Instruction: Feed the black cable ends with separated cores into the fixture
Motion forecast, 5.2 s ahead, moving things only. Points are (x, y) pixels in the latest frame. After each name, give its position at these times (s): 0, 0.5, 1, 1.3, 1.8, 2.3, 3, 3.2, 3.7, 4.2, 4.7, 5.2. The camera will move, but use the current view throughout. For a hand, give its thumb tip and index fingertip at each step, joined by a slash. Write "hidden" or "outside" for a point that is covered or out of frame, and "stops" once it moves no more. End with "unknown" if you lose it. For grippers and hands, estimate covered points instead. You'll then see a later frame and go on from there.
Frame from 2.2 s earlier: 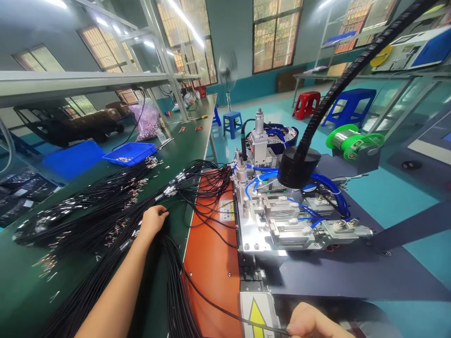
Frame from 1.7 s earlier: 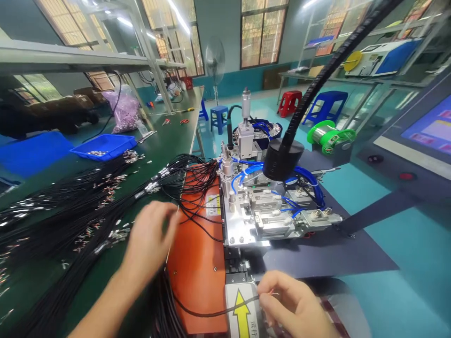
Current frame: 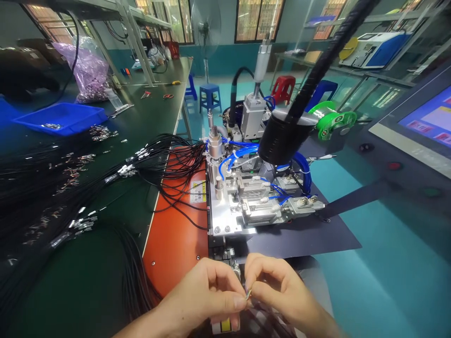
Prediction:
black cable with separated colored cores: (248, 296) (247, 331) (244, 296) (174, 279) (166, 299) (244, 284) (242, 279) (243, 279) (245, 289) (240, 287) (243, 283) (229, 288)
left hand: (253, 304)/(245, 306) outside/(245, 335) (250, 299)/(242, 297) (241, 314)/(264, 333) (248, 311)/(243, 314) (248, 286)/(244, 292) (248, 278)/(238, 285) (248, 279)/(238, 283) (242, 288)/(238, 296) (241, 288)/(240, 295) (238, 284)/(238, 290) (239, 288)/(239, 297)
right hand: (244, 286)/(249, 297) (242, 314)/(246, 326) (248, 288)/(251, 302) (246, 308)/(254, 315) (256, 299)/(261, 310) (260, 269)/(257, 275) (248, 280)/(252, 288) (242, 282)/(247, 293) (251, 267)/(250, 276) (248, 280)/(244, 279) (253, 273)/(255, 287) (251, 288)/(250, 295)

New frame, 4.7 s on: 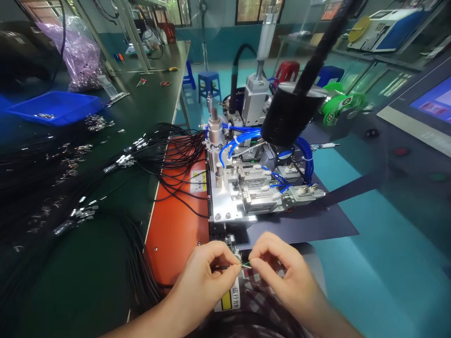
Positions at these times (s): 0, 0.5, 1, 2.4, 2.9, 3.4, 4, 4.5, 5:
black cable with separated colored cores: (243, 266) (229, 270) (172, 278) (245, 259) (239, 256) (237, 253) (237, 252) (238, 256) (238, 255)
left hand: (238, 266)/(237, 272) (239, 270)/(239, 278) (237, 267)/(239, 279) (245, 260)/(243, 265) (238, 262)/(235, 266) (241, 252)/(232, 257) (241, 251)/(230, 257) (242, 254)/(232, 262) (245, 255)/(235, 262)
right hand: (252, 256)/(254, 269) (251, 270)/(249, 276) (251, 262)/(251, 276) (252, 245)/(257, 260) (247, 244)/(249, 256) (240, 255)/(244, 267) (247, 248)/(245, 252) (242, 246)/(241, 255) (239, 251)/(244, 263)

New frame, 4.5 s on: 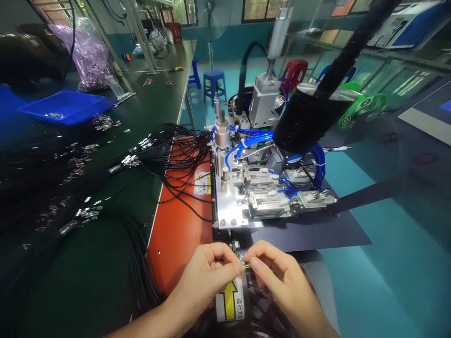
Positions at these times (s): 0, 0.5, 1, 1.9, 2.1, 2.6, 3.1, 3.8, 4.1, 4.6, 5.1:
left hand: (248, 265)/(238, 273) (252, 266)/(241, 273) (249, 266)/(242, 275) (251, 262)/(241, 273) (251, 263)/(241, 273) (246, 267)/(240, 277) (248, 267)/(241, 276) (248, 271)/(243, 281) (247, 271)/(244, 280) (246, 269)/(243, 277) (246, 273)/(244, 281)
right hand: (249, 256)/(247, 266) (245, 260)/(250, 275) (245, 264)/(250, 275) (247, 262)/(249, 272) (247, 263)/(249, 273) (249, 262)/(248, 273) (244, 265)/(247, 274) (247, 259)/(251, 272) (249, 260)/(256, 278) (252, 260)/(249, 269) (251, 261)/(255, 280)

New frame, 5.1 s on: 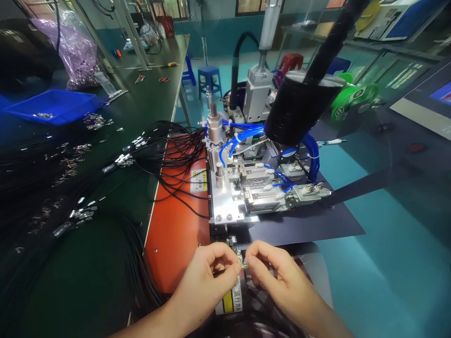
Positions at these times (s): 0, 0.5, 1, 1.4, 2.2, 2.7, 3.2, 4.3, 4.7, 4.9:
black cable with separated colored cores: (242, 267) (242, 264) (234, 243) stops
left hand: (242, 267)/(240, 275) (242, 267)/(241, 275) (222, 247)/(235, 243) (216, 250)/(234, 238) (218, 246)/(232, 237) stops
right hand: (246, 255)/(251, 273) (244, 259)/(253, 280) (242, 235)/(249, 250) (240, 233)/(244, 246) (240, 236)/(243, 247) (241, 240)/(240, 247) (240, 241)/(238, 246) stops

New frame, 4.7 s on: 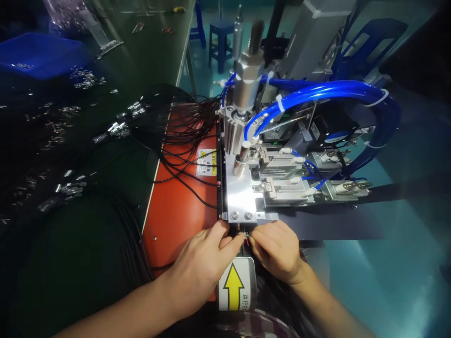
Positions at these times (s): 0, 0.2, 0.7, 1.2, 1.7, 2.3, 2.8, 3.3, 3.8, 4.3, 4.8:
right hand: (252, 239)/(248, 242) (251, 239)/(248, 241) (253, 234)/(253, 244) (253, 233)/(254, 243) (254, 234)/(256, 246) (254, 236)/(254, 245) (255, 232)/(254, 242) (250, 228)/(252, 239) (245, 241)/(248, 251) (253, 239)/(253, 249) (253, 229)/(249, 236)

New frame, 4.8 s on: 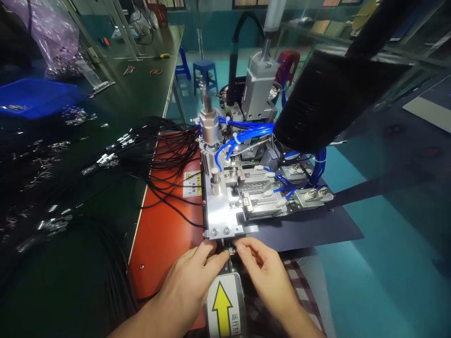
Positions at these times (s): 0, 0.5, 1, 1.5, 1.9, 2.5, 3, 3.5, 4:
right hand: (238, 246)/(236, 253) (235, 243)/(235, 252) (230, 246)/(234, 254) (235, 243)/(234, 251) (230, 247)/(234, 255) (237, 247)/(238, 255) (236, 243)/(237, 257) (237, 240)/(239, 259) (239, 242)/(242, 262)

